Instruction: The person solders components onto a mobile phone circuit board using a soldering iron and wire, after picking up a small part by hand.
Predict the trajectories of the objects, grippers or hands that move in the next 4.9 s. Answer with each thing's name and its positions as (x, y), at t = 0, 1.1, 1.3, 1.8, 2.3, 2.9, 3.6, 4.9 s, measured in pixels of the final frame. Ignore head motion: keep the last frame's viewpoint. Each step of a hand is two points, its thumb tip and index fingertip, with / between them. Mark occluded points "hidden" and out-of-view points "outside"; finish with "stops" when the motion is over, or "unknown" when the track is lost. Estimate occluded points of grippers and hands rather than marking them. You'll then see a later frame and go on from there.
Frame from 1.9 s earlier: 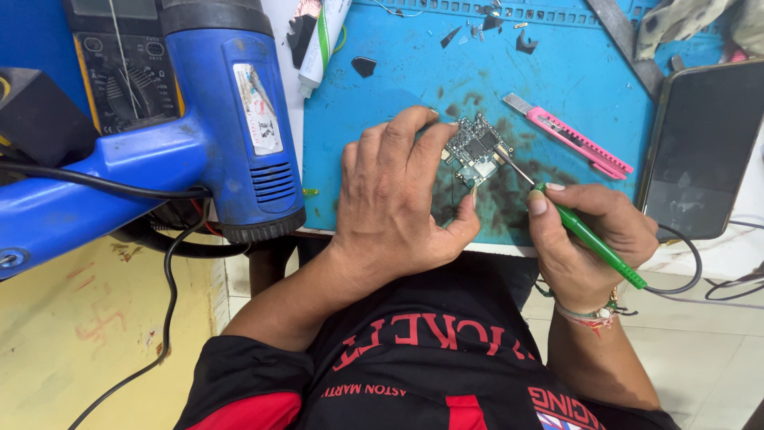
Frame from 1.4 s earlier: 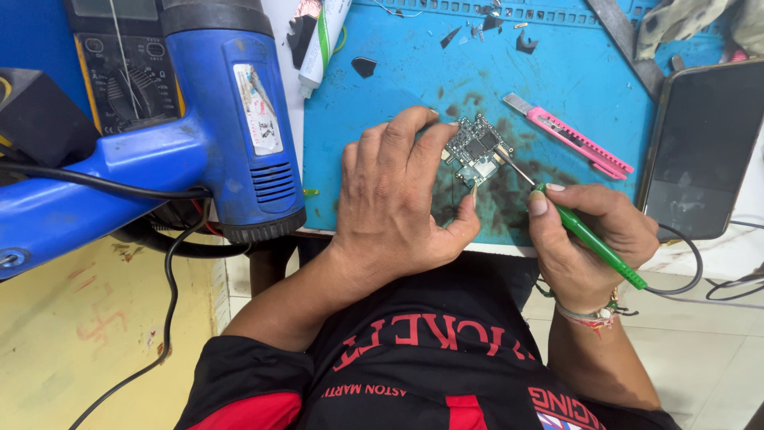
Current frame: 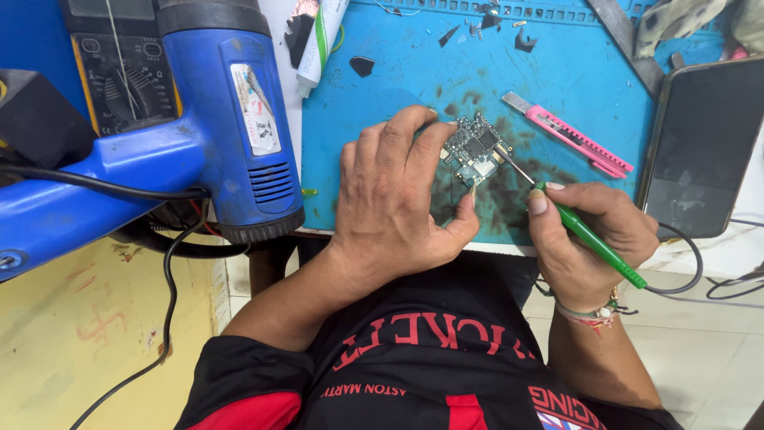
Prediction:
green-handled soldering iron: (571, 217) (572, 217) (571, 216) (571, 216) (603, 217) (590, 222) (587, 224) (548, 250)
left hand: (467, 198)/(450, 124) (466, 197)/(448, 124) (466, 198)/(448, 124) (467, 198)/(449, 124) (464, 199)/(447, 125) (473, 199)/(445, 118) (453, 203)/(467, 124) (461, 215)/(462, 197)
right hand: (540, 197)/(557, 195) (542, 196)/(558, 195) (541, 196)/(556, 193) (541, 197)/(558, 196) (589, 209)/(589, 182) (574, 202)/(583, 197) (567, 205)/(572, 201) (529, 228)/(545, 225)

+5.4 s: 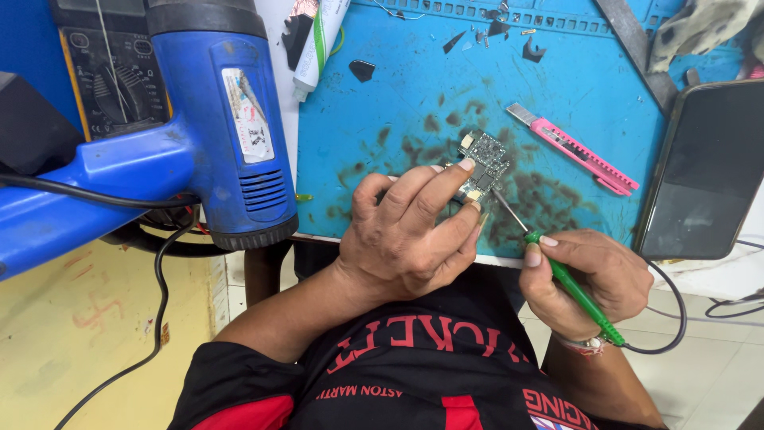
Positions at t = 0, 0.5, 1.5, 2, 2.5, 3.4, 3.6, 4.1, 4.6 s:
green-handled soldering iron: (556, 266) (556, 267) (555, 267) (555, 267) (567, 257) stops
right hand: (536, 240)/(553, 242) (536, 241)/(553, 242) (534, 240)/(551, 242) (536, 241)/(552, 242) (545, 234)/(563, 234) (550, 233)/(570, 232) (549, 229)/(567, 231) stops

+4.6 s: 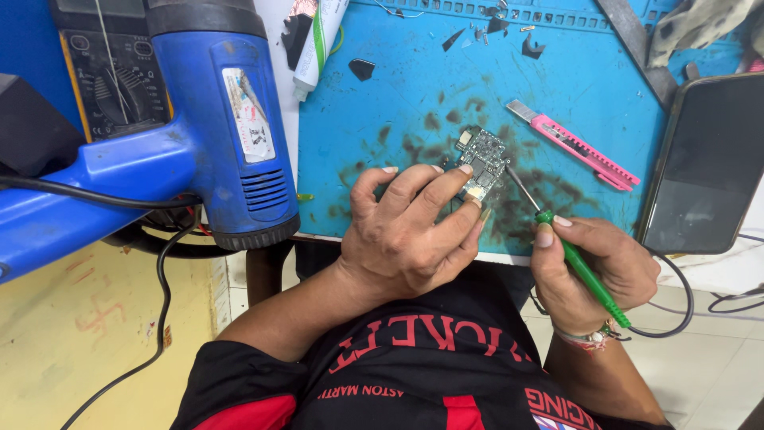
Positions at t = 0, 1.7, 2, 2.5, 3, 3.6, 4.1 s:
left hand: (478, 221)/(472, 202) (479, 220)/(472, 203) (476, 221)/(471, 205) (473, 219)/(473, 197) (460, 216)/(471, 182) (470, 215)/(468, 191) (469, 214)/(468, 191)

